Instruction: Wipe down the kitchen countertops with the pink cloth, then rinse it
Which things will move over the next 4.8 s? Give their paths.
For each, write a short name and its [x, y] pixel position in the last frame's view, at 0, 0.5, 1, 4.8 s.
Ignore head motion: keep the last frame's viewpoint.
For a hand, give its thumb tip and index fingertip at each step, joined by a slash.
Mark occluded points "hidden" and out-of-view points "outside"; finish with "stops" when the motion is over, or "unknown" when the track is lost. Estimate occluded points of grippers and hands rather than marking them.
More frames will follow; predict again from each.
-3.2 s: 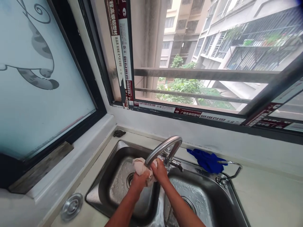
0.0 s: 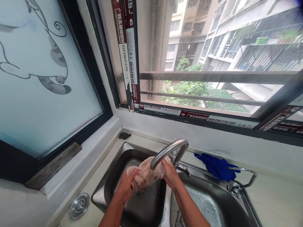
pink cloth: [146, 174] [147, 177] [148, 180] [153, 179]

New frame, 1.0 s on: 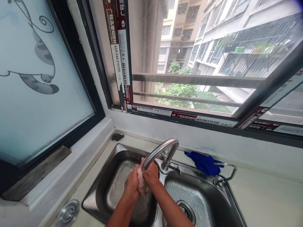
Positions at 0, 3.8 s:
left hand: [138, 161]/[142, 166] [140, 180]/[137, 175]
right hand: [141, 162]/[140, 164] [143, 163]/[147, 164]

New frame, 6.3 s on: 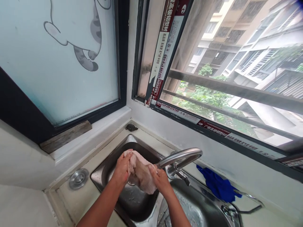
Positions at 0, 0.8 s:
pink cloth: [140, 172] [152, 178]
right hand: [150, 167]/[149, 174] [159, 169]/[156, 169]

